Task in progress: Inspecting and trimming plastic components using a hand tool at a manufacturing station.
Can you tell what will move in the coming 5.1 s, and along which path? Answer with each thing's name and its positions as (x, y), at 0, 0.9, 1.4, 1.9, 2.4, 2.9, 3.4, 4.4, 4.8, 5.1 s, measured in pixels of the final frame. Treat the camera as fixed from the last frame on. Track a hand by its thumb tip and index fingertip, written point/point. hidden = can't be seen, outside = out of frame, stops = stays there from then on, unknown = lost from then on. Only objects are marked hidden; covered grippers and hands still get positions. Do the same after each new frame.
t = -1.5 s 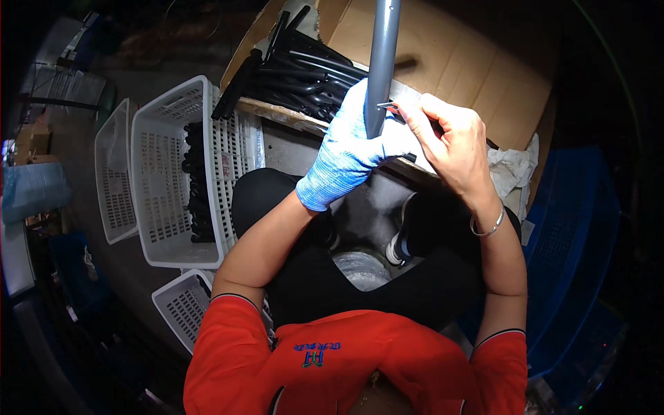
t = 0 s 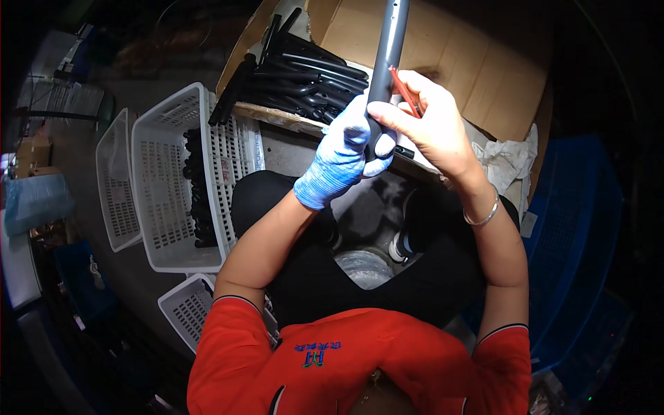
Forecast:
dark gray plastic tube with holes: (386, 67) (382, 68) (384, 65) (401, 74) (387, 72) (380, 68) (380, 69) (368, 65) (373, 65) (376, 65)
red utility knife: (406, 92) (416, 83) (408, 91) (430, 80) (420, 68) (393, 118) (397, 120) (387, 115) stops
left hand: (374, 118)/(388, 115) (366, 101)/(384, 122) (371, 106)/(381, 103) (397, 126)/(399, 110) (397, 132)/(391, 117) (390, 130)/(386, 110) (390, 125)/(383, 114) (383, 124)/(372, 107) (381, 130)/(374, 108) (373, 143)/(388, 109)
right hand: (372, 114)/(374, 94) (380, 102)/(382, 68) (372, 124)/(376, 76) (393, 95)/(391, 73) (411, 88)/(403, 81) (398, 122)/(400, 113) (397, 127)/(407, 115) (390, 125)/(398, 113) stops

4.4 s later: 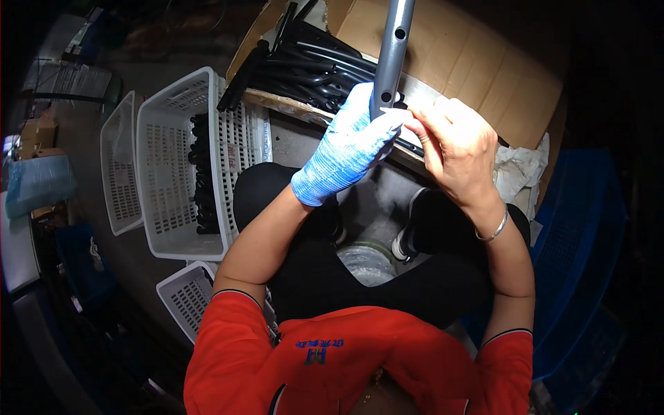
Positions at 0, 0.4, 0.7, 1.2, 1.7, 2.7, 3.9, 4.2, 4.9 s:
dark gray plastic tube with holes: (392, 59) (396, 59) (399, 60) (413, 70) (422, 73) (437, 69) (419, 68) (421, 68) (409, 64)
red utility knife: (408, 112) (410, 112) (411, 111) (443, 95) (438, 103) (461, 89) (426, 98) (427, 95) (405, 125)
left hand: (404, 121)/(393, 103) (401, 128)/(394, 104) (390, 140)/(409, 107) (416, 133)/(410, 99) (422, 139)/(416, 94) (394, 99)/(425, 132) (386, 95)/(413, 124) (391, 95)/(416, 125) (383, 94)/(405, 117)
right hand: (411, 123)/(419, 112) (411, 125)/(419, 113) (409, 123)/(419, 110) (418, 100)/(415, 100) (411, 121)/(417, 117) (420, 108)/(430, 70) (436, 99)/(443, 110) (436, 101)/(444, 112) (415, 127)/(422, 132)

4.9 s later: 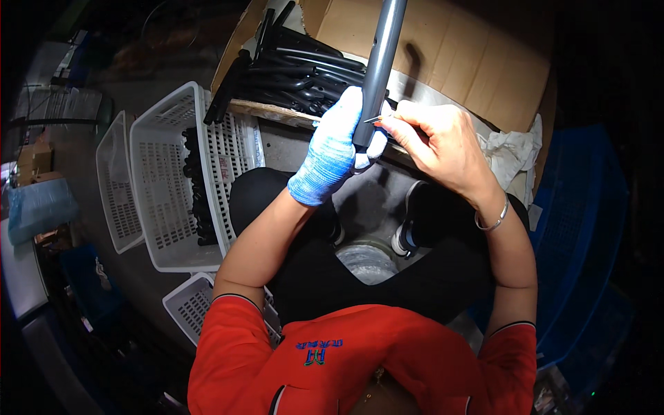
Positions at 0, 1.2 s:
dark gray plastic tube with holes: (381, 59) (418, 67)
red utility knife: (383, 121) (461, 79)
left hand: (355, 92)/(383, 113) (394, 132)/(392, 128)
right hand: (392, 123)/(401, 126) (418, 77)/(423, 59)

